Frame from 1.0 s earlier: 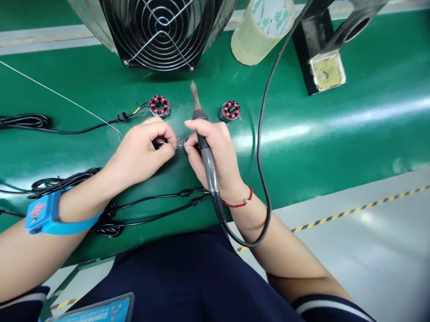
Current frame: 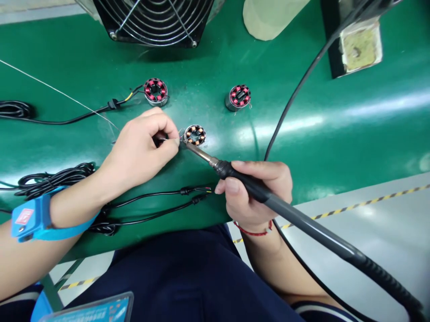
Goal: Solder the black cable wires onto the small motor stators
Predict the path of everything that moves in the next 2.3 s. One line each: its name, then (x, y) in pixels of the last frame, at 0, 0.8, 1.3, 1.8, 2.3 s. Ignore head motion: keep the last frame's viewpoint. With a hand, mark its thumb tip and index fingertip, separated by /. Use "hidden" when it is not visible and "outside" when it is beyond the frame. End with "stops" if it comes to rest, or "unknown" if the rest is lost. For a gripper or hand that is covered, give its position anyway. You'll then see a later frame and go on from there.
soldering iron: (282, 207) (260, 178) (206, 151) (201, 156) (197, 160)
copper-wound stator: (195, 136) (194, 136) (188, 135) (186, 143) (180, 151)
bundled black cable: (54, 178) (52, 181) (45, 183) (18, 186) (28, 186)
left hand: (171, 142)/(173, 148) (171, 140)/(173, 145) (168, 141)/(175, 130) (169, 134)/(164, 142) (175, 134)/(168, 149)
right hand: (219, 181)/(229, 166) (214, 142)/(207, 117) (194, 137)/(176, 113) (188, 150)/(172, 117) (180, 145)/(166, 123)

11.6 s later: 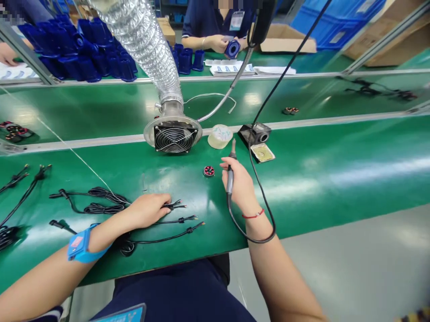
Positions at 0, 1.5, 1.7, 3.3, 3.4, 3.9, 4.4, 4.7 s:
soldering iron: (230, 174) (205, 180) (217, 179) (221, 182) (219, 183) (216, 184) (205, 188) (189, 188)
red-wound stator: hidden (124, 162) (155, 176) (189, 171) stops
thin solder wire: (71, 150) (71, 150) (71, 150) (5, 37) (19, 53) (41, 94) (101, 159) (101, 159)
left hand: (168, 208)/(167, 209) (136, 165)/(130, 163) (164, 182)/(160, 172) (47, 44)/(27, 52) (46, 63)/(52, 84) (65, 99)/(49, 93) (146, 174)/(140, 183) (174, 189)/(168, 197)
right hand: (224, 172)/(219, 160) (206, 177)/(196, 168) (213, 176)/(210, 164) (216, 175)/(213, 166) (213, 176)/(210, 167) (210, 177)/(206, 168) (200, 183)/(192, 173) (178, 187)/(183, 171)

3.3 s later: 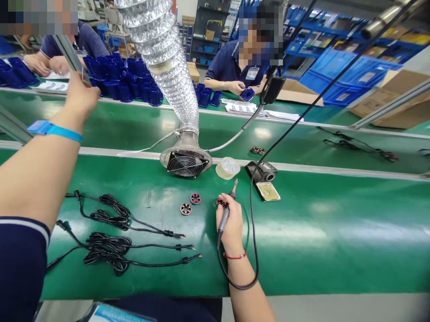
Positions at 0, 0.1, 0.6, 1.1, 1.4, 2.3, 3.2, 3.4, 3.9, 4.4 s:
soldering iron: (225, 215) (223, 215) (219, 215) (208, 217) (192, 213) (195, 216) (197, 221) (194, 221) (197, 224) (203, 224)
bundled black cable: (112, 213) (112, 213) (112, 213) (112, 213) (112, 213) (112, 213) (112, 213) (112, 213) (112, 213) (115, 204)
thin solder wire: (84, 73) (89, 85) (91, 111) (124, 173) stops
left hand: (109, 80)/(92, 81) (103, 91)/(101, 104) (106, 116)/(95, 109) (157, 193)/(149, 199) (179, 212)/(172, 218) (180, 212)/(176, 218) (182, 201)/(171, 207) (185, 207)/(174, 210) (176, 222)/(173, 220) (178, 214)/(172, 216)
right hand: (221, 206)/(219, 196) (218, 207)/(216, 197) (215, 207)/(212, 197) (204, 211)/(198, 199) (182, 210)/(189, 195) (184, 217)/(188, 198) (183, 220)/(187, 202) (182, 221)/(185, 205) (190, 221)/(187, 203) (189, 217)/(192, 201)

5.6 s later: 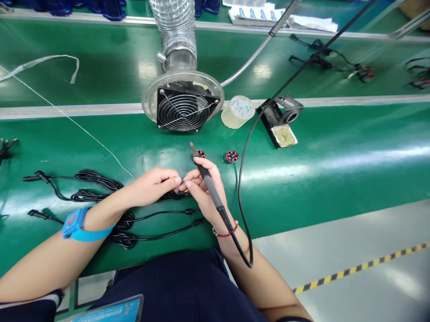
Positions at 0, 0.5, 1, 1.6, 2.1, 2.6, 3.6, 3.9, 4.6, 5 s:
soldering iron: (210, 186) (210, 187) (211, 185) (222, 193) (227, 195) (225, 198) (248, 204) (241, 203) (232, 203) (222, 198)
bundled black cable: (94, 185) (95, 184) (94, 183) (97, 183) (103, 188) (103, 188) (103, 188) (103, 188) (89, 185) (92, 187)
copper-wound stator: hidden hidden hidden (134, 85) (124, 84) (122, 86) (205, 163) stops
thin solder wire: (77, 124) (77, 124) (77, 124) (77, 124) (77, 124) (77, 124) (77, 124) (68, 141) (82, 152) (82, 152)
left hand: (184, 180)/(175, 193) (188, 178)/(177, 192) (188, 183)/(180, 196) (175, 176)/(174, 182) (137, 93)/(120, 70) (125, 85)/(122, 81) (187, 163)/(186, 155) (128, 164)/(122, 171) (162, 176)/(158, 182) (175, 182)/(170, 183)
right hand: (184, 182)/(194, 162) (186, 184)/(195, 162) (184, 183)/(194, 161) (203, 180)/(203, 166) (211, 182)/(212, 169) (212, 183)/(211, 170) (231, 187)/(236, 173) (225, 188)/(228, 174) (215, 185)/(216, 173) (207, 181)/(205, 165)

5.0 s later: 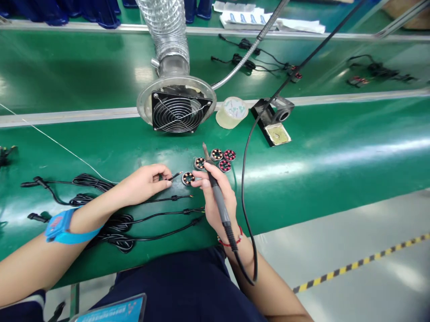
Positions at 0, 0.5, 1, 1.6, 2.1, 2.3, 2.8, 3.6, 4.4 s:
soldering iron: (218, 197) (206, 189) (205, 192) (198, 186) (224, 200) (230, 203) (230, 203) (196, 186) (197, 185)
bundled black cable: (91, 189) (86, 188) (88, 188) (101, 184) (110, 181) (113, 181) (120, 180) (113, 183) (112, 183)
left hand: (173, 183)/(168, 184) (176, 176)/(175, 187) (183, 185)/(175, 194) (176, 178)/(172, 181) (171, 177)/(173, 180) (170, 177)/(173, 180) (173, 177)/(174, 179) (172, 175)/(174, 177) (175, 179)/(174, 180)
right hand: (203, 180)/(201, 165) (183, 181)/(189, 163) (183, 184)/(186, 168) (193, 180)/(182, 164) (204, 189)/(204, 182) (202, 192)/(205, 186) (201, 192)/(203, 187) (185, 177)/(176, 164) (182, 176)/(177, 162)

